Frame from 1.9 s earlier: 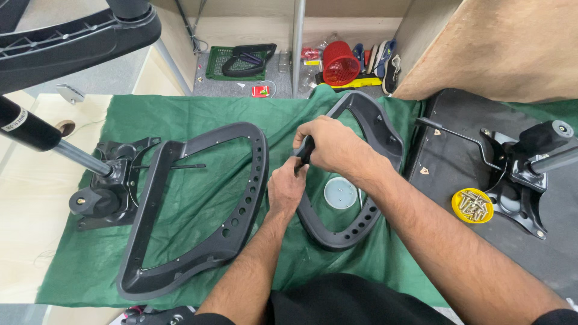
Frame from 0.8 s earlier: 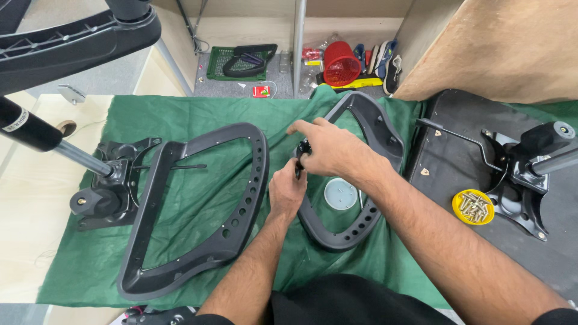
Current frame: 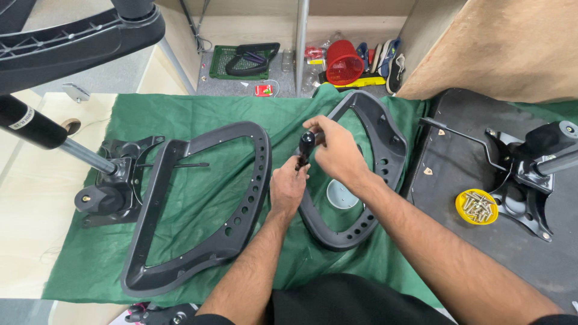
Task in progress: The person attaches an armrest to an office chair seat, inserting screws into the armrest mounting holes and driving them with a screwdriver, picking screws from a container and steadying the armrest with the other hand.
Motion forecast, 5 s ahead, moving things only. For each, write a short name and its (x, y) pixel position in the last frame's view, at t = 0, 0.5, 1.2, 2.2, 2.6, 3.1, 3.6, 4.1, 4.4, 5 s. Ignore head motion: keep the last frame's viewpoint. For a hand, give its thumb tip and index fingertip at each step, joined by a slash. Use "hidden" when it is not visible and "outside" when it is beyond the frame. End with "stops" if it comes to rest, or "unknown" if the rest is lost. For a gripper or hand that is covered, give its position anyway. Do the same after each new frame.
left hand: (307, 165)/(303, 164) (309, 168)/(298, 168) (315, 156)/(307, 139) (318, 159)/(307, 145) (315, 158)/(307, 141) (315, 159)/(304, 141) (317, 161)/(306, 149) (313, 160)/(306, 142) (316, 160)/(302, 147) (313, 161)/(304, 149)
right hand: (324, 146)/(309, 126) (308, 174)/(308, 170) (306, 175)/(308, 170) (306, 172)/(310, 168) (306, 170)/(307, 168) (305, 170)/(308, 166) (306, 171)/(305, 165) (307, 166)/(305, 165) (309, 173)/(308, 167) (306, 170)/(304, 164)

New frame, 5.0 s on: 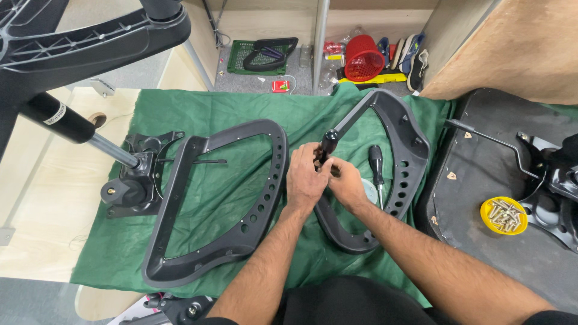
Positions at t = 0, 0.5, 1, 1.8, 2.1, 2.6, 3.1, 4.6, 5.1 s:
black-handled screwdriver: (327, 146) (327, 147) (323, 151) (325, 152) (328, 145) (312, 138) (288, 163) (301, 179) (299, 178)
left hand: (331, 162)/(322, 149) (330, 160)/(322, 143) (333, 160)/(320, 150) (332, 162)/(321, 149) (327, 162)/(320, 148) (317, 152)/(311, 143) (291, 169)/(289, 168) (304, 185)/(299, 191) (304, 184)/(300, 191)
right hand: (323, 170)/(320, 164) (324, 167)/(322, 165) (323, 170)/(322, 164) (326, 168)/(325, 167) (326, 168)/(324, 164) (341, 165)/(330, 158) (322, 177)/(326, 173) (314, 180)/(322, 177) (316, 178)/(323, 177)

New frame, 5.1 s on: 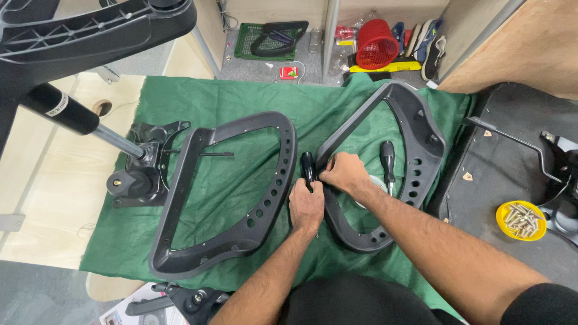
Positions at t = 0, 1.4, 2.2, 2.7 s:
black-handled screwdriver: (308, 174) (390, 202) (404, 204) (358, 198)
small screw: hidden (413, 208) (446, 214) (441, 208)
left hand: (313, 181)/(308, 187) (408, 208)/(405, 212) (417, 213)/(416, 214) (371, 202)/(364, 204)
right hand: (325, 174)/(332, 173) (422, 217)/(420, 210) (451, 220)/(450, 214) (442, 216)/(444, 206)

